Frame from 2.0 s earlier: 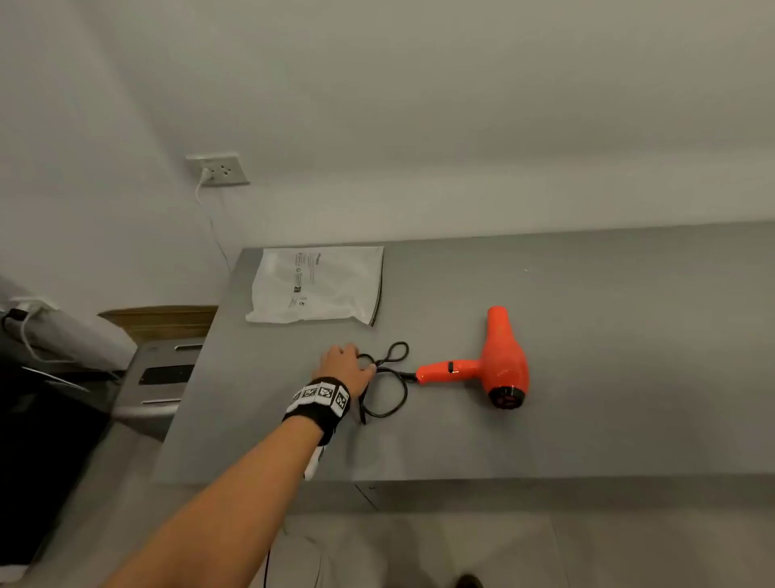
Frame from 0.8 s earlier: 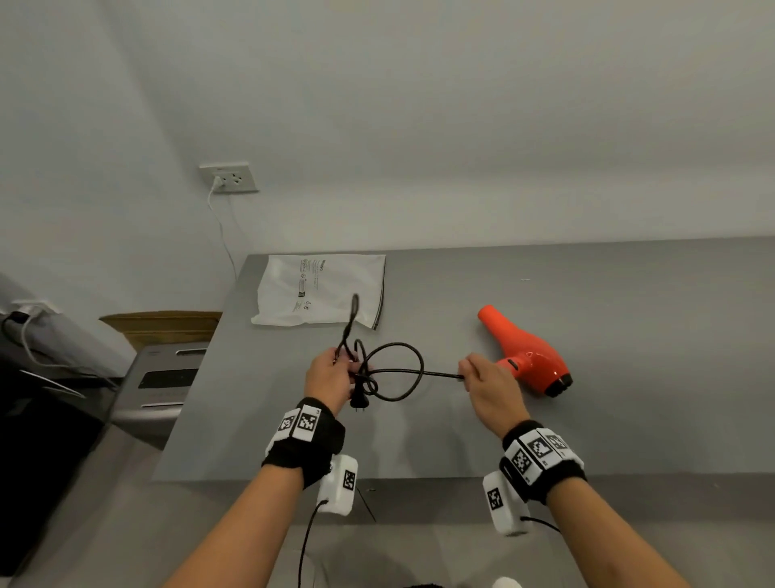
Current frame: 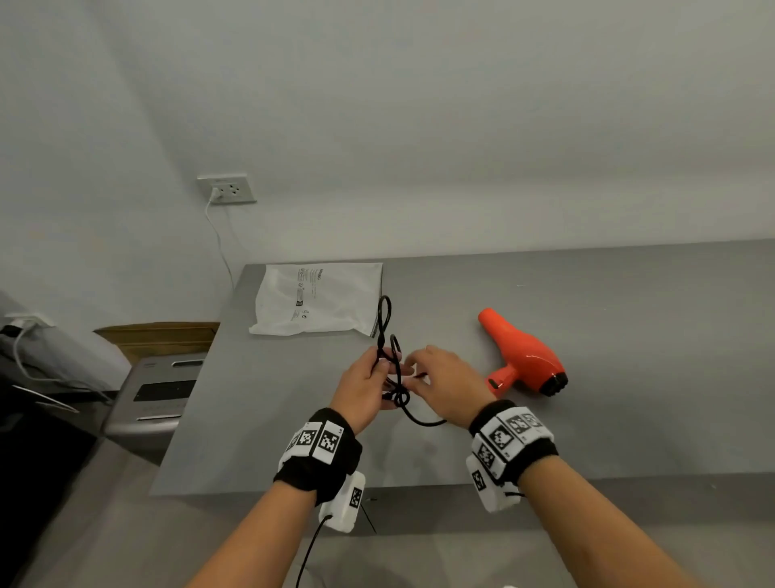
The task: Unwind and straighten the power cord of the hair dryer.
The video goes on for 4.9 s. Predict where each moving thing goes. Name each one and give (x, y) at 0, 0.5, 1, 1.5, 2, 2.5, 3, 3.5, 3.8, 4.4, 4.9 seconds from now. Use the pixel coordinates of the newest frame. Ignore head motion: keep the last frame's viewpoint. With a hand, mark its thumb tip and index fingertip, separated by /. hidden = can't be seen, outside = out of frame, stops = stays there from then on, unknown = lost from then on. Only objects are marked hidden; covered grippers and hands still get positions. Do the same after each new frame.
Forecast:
orange hair dryer: (524, 355) (524, 355) (524, 355) (524, 355) (524, 355) (524, 355) (524, 355) (524, 355) (524, 355) (540, 333) (477, 366)
black power cord: (395, 370) (389, 395) (414, 385) (420, 383) (416, 372) (418, 360) (410, 358) (437, 371) (456, 341) (485, 293) (417, 278)
left hand: (383, 359)/(399, 359) (357, 382)/(370, 378) (404, 379)/(412, 365) (364, 373)/(370, 343) (305, 367)/(325, 361) (252, 358)/(270, 343) (330, 287)/(345, 277) (423, 321)/(451, 290) (401, 389)/(412, 393) (455, 334)/(468, 333) (441, 299)/(442, 313)
right hand: (404, 377)/(406, 367) (487, 365)/(491, 374) (448, 401)/(443, 404) (466, 384)/(468, 393) (548, 362)/(544, 363) (598, 364)/(593, 363) (502, 346)/(501, 335) (436, 320)/(434, 308) (495, 256)/(474, 259) (514, 234)/(506, 225) (453, 316)/(457, 333)

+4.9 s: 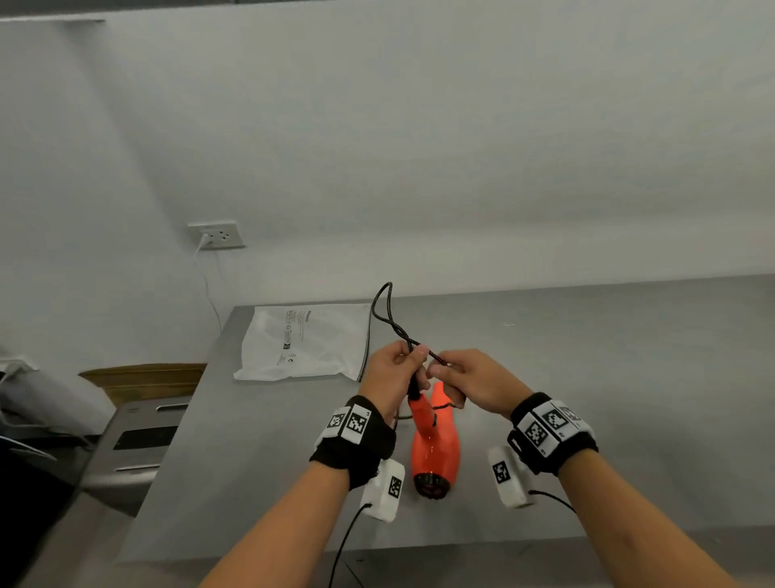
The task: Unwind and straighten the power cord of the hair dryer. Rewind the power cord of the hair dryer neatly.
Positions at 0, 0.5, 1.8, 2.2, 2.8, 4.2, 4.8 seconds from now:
orange hair dryer: (434, 446) (324, 498) (332, 540) (347, 538) (328, 559) outside (362, 550)
black power cord: (397, 327) (442, 356) (422, 453) (451, 462) (412, 377) (426, 397) (395, 415)
left hand: (421, 349)/(423, 363) (336, 362)/(344, 379) (397, 365)/(413, 355) (404, 361)/(419, 382) (403, 351)/(403, 384) (422, 376)/(409, 412) (407, 397)/(418, 369)
right hand: (433, 366)/(438, 384) (529, 325)/(536, 349) (415, 394)/(413, 389) (412, 380)/(409, 371) (409, 360)/(415, 364) (429, 389)/(423, 388) (419, 455)/(416, 456)

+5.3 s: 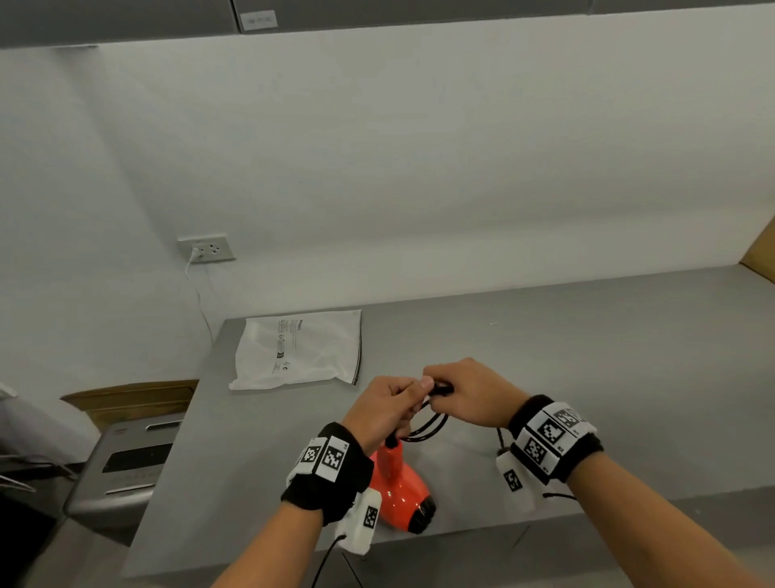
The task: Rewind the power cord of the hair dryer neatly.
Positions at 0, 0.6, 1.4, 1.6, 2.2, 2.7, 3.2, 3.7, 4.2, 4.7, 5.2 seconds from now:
orange hair dryer: (398, 489) (387, 473) (389, 477) (387, 480) (388, 483) (386, 481) (388, 479) (374, 462) (380, 453) (384, 459) (390, 473)
black power cord: (426, 418) (410, 385) (415, 377) (416, 375) (415, 379) (415, 382) (417, 383) (389, 386) (395, 377) (401, 378) (408, 381)
left hand: (431, 378)/(416, 409) (387, 366)/(391, 384) (388, 365)/(392, 385) (387, 367)/(388, 388) (391, 368)/(397, 390) (393, 367)/(401, 388) (394, 364)/(402, 384) (369, 354)/(377, 372) (376, 345)/(381, 364) (384, 350)/(394, 369) (396, 354)/(402, 375)
right hand: (432, 400)/(438, 400) (467, 451)/(468, 456) (426, 377)/(423, 377) (409, 385)/(406, 382) (414, 380)/(417, 366) (409, 387)/(403, 375) (402, 393)/(400, 389) (475, 479)/(484, 506) (478, 385)/(475, 417) (423, 397)/(431, 408) (413, 396)/(398, 382)

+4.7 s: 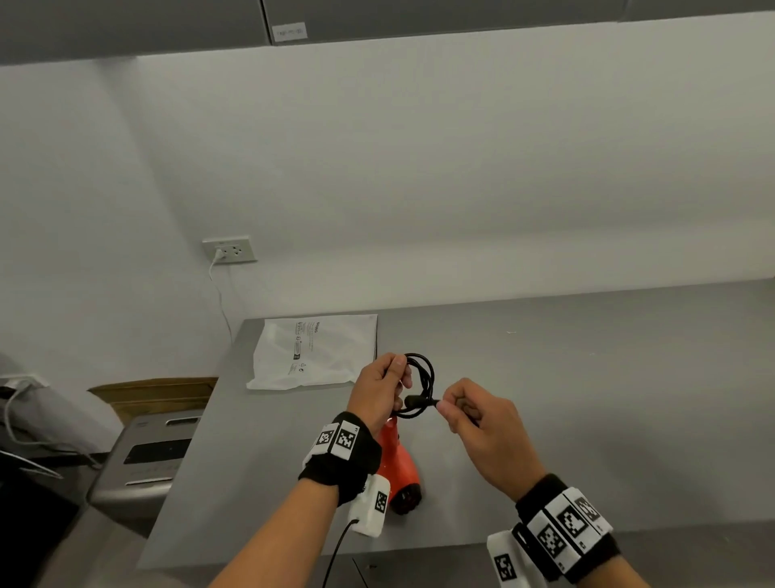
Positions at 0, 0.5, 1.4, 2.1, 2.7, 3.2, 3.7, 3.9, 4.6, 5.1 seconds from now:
orange hair dryer: (398, 467) (404, 481) (407, 475) (399, 452) (406, 464) (400, 461) (387, 450) (390, 449) (408, 443) (416, 438)
black power cord: (418, 386) (425, 389) (430, 386) (406, 378) (422, 383) (412, 383) (425, 378) (422, 375) (435, 379) (428, 378)
left hand: (401, 356)/(410, 376) (412, 361)/(418, 383) (399, 358)/(410, 376) (373, 344)/(387, 358) (412, 358)/(421, 366) (384, 349)/(408, 362) (327, 361)/(337, 343) (323, 343)/(319, 320) (427, 371)/(414, 374) (417, 356)/(426, 333)
right hand: (440, 406)/(448, 418) (429, 405)/(414, 390) (427, 425)/(419, 422) (521, 450)/(514, 440) (414, 371)/(413, 387) (418, 363)/(417, 375) (443, 365)/(438, 375) (442, 367)/(438, 373) (448, 357)/(434, 356) (443, 369)/(434, 353)

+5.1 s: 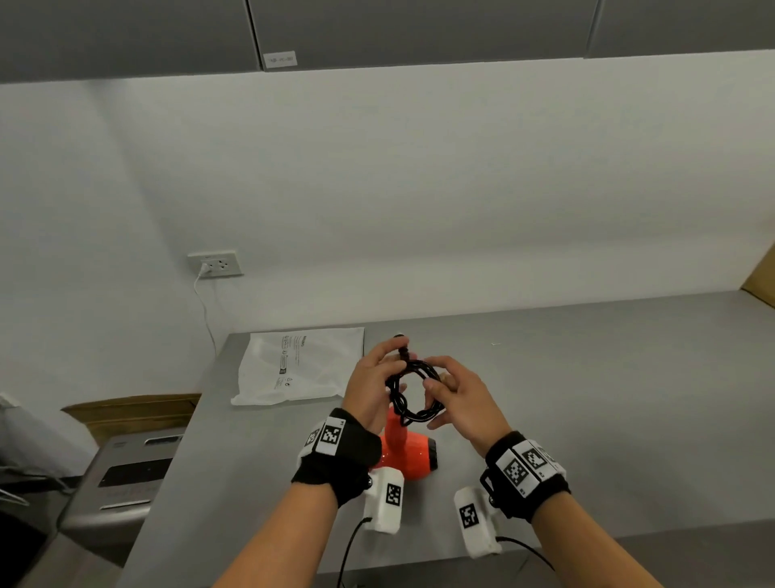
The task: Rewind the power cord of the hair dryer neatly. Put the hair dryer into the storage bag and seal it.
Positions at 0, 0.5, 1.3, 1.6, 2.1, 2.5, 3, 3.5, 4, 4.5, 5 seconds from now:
orange hair dryer: (403, 450) (410, 474) (420, 446) (426, 456) (427, 454) (420, 466) stops
black power cord: (414, 389) (429, 395) (507, 413) (529, 471) (526, 487) (525, 484) (525, 484) (525, 484) (525, 484) (525, 484) hidden
translucent white zip storage bag: (299, 365) (299, 365) (299, 365) (299, 365) (299, 365) (299, 365) (318, 368) (345, 373) (384, 379) (421, 364) (395, 394)
left hand: (403, 368)/(412, 345) (425, 375)/(435, 344) (432, 473)/(423, 439) (437, 477)/(433, 444) (442, 473)/(435, 443) unknown
right hand: (428, 380)/(420, 365) (435, 366)/(424, 348) (515, 406)/(512, 409) (543, 468)/(539, 465) (546, 483)/(550, 473) unknown

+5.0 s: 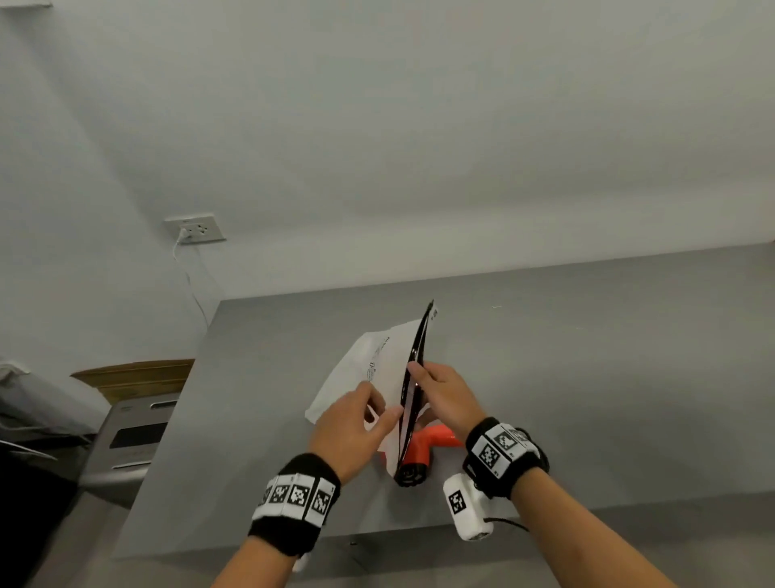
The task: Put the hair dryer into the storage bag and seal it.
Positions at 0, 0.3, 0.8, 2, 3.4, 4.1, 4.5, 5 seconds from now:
orange hair dryer: (419, 446) (419, 446) (419, 446) (411, 364) (392, 400) (410, 389) (387, 397) (395, 412)
black power cord: hidden hidden hidden (486, 530) (462, 405) (437, 324) (421, 339) (413, 384)
translucent white zip storage bag: (375, 370) (386, 367) (362, 369) (348, 341) (409, 402) (419, 362) (392, 367) (398, 382)
left hand: (400, 407)/(385, 414) (343, 361)/(342, 373) (348, 359)/(341, 370) (369, 341)/(365, 351) (426, 317)/(423, 329) (355, 295)/(366, 306) (321, 305)/(334, 313) (315, 325)/(322, 337)
right hand: (413, 363)/(400, 381) (430, 362)/(430, 387) (476, 459)/(484, 442) (459, 433)/(448, 454) (432, 363)/(425, 388) (447, 296)/(459, 323) (424, 333)/(444, 341) (450, 312)/(454, 321)

